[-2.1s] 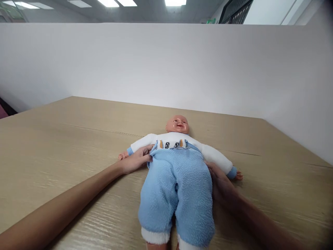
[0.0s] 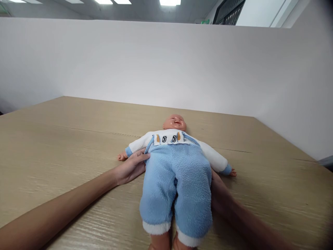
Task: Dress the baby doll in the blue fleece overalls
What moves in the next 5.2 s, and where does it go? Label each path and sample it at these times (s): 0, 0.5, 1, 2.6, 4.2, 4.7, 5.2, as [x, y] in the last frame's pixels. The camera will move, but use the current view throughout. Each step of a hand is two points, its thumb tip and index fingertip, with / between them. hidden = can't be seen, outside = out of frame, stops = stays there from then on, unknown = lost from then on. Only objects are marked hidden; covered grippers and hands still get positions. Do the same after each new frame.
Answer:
blue fleece overalls: [176, 175] [176, 178] [174, 181] [176, 178] [181, 178] [179, 181] [171, 180]
right hand: [197, 161]/[197, 171] [195, 161]/[197, 170] [201, 166]/[197, 163] [184, 153]/[181, 145] unknown

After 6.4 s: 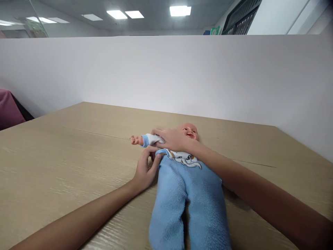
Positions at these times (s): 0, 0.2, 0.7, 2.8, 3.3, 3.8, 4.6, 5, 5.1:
left hand: [160, 154]/[160, 155] [158, 159]/[160, 158] [149, 157]/[149, 156] [164, 141]/[163, 144] [171, 143]/[169, 144] unknown
right hand: [155, 144]/[153, 140] [167, 141]/[160, 137] [168, 146]/[158, 146] [172, 151]/[176, 148] [176, 148]/[177, 145] [176, 150]/[180, 146] [231, 191]/[231, 173] [233, 193]/[232, 178] [232, 186]/[234, 175]

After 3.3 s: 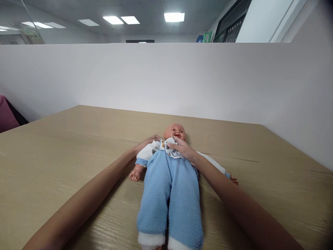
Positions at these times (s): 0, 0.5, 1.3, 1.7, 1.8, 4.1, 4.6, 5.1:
right hand: [165, 146]/[167, 143] [164, 147]/[169, 144] [216, 183]/[216, 167] [217, 184]/[217, 172] [215, 178]/[218, 169] [187, 143]/[189, 148] [200, 169]/[200, 156] [219, 169]/[219, 159]

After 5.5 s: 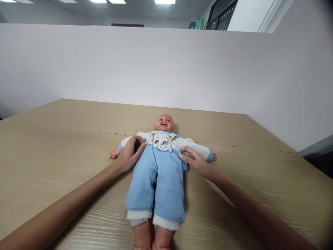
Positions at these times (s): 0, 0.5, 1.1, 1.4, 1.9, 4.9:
left hand: [146, 143]/[144, 143] [145, 147]/[143, 150] [144, 145]/[142, 146] [160, 141]/[159, 140] [189, 156]/[192, 139] unknown
right hand: [178, 155]/[179, 156] [178, 156]/[181, 156] [180, 154]/[185, 154] [190, 154]/[193, 153] [201, 158]/[204, 149] [156, 155]/[157, 150]

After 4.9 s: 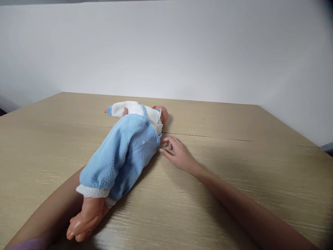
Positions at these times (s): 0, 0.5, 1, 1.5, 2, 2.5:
baby doll in white shirt: hidden hidden [161, 139] [172, 149] [175, 152] [173, 151]
blue fleece overalls: hidden hidden [153, 160] [164, 169] [170, 169] [170, 170]
right hand: [162, 150]/[162, 145] [192, 169]/[194, 172] [195, 172]/[208, 180] [196, 165]/[200, 165] [221, 145]/[216, 148] unknown

